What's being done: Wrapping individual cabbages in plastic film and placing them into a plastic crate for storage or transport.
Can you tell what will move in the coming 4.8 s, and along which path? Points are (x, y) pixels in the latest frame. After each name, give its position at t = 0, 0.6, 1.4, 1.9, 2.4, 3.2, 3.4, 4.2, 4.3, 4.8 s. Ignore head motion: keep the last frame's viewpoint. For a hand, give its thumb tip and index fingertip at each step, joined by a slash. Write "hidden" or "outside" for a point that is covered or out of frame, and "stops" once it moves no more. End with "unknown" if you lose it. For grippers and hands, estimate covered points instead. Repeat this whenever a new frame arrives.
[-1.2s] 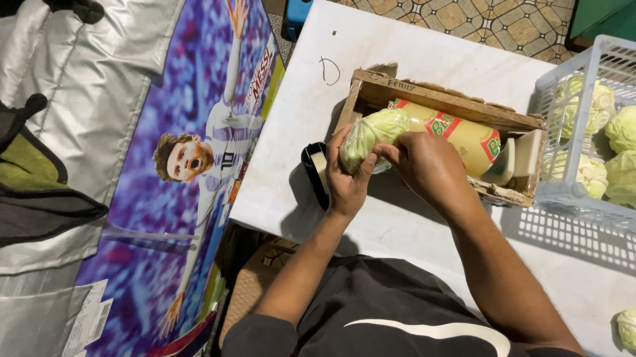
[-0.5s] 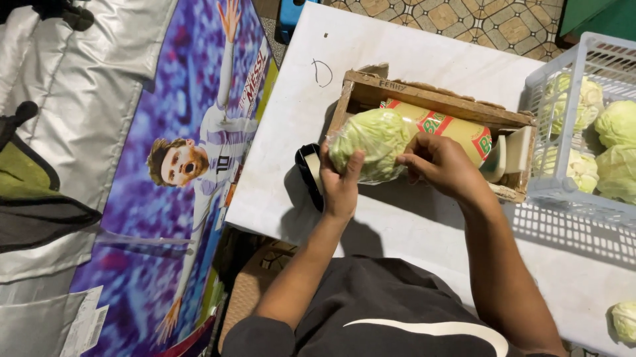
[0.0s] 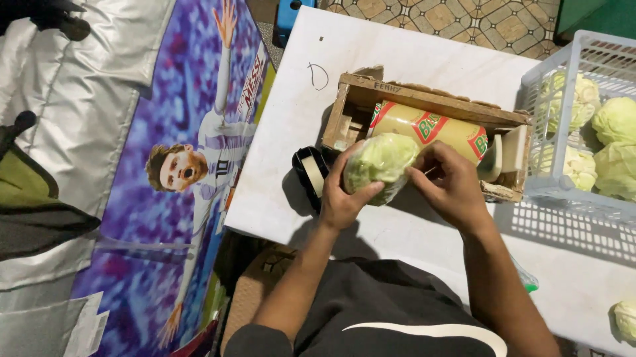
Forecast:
film-wrapped green cabbage: (381, 167) (389, 192) (371, 183) (362, 178) (352, 181) (293, 120) stops
left hand: (384, 187)/(360, 143) (387, 194)/(379, 162) (376, 181)/(365, 152) (350, 166)/(346, 148) (339, 173)/(339, 151) (277, 128)/(258, 124) (277, 129)/(259, 125) (277, 126)/(260, 124) (277, 128)/(260, 126) (287, 123)/(258, 126)
right hand: (406, 169)/(416, 164) (404, 169)/(399, 154) (390, 157)/(384, 151) (359, 196)/(362, 151) (351, 196)/(360, 146) (325, 202)/(328, 202) (324, 202)/(327, 206) (336, 214)/(335, 221) (335, 213)/(337, 220) (341, 213)/(343, 218)

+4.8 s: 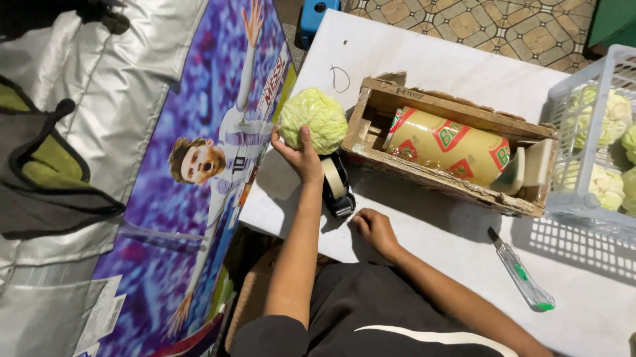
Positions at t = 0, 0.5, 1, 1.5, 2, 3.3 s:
film-wrapped green cabbage: (313, 121) (337, 108) (429, 156) (425, 160) (424, 160) (457, 190)
left hand: (307, 125)/(279, 126) (344, 123)/(310, 106) (430, 180)/(428, 164) (426, 181)/(423, 162) (430, 186)/(402, 151) (457, 214)/(428, 147)
right hand: (353, 217)/(355, 222) (383, 216)/(381, 198) (456, 183)/(475, 145) (430, 169)/(450, 151) (432, 175)/(461, 166) (430, 217)/(451, 175)

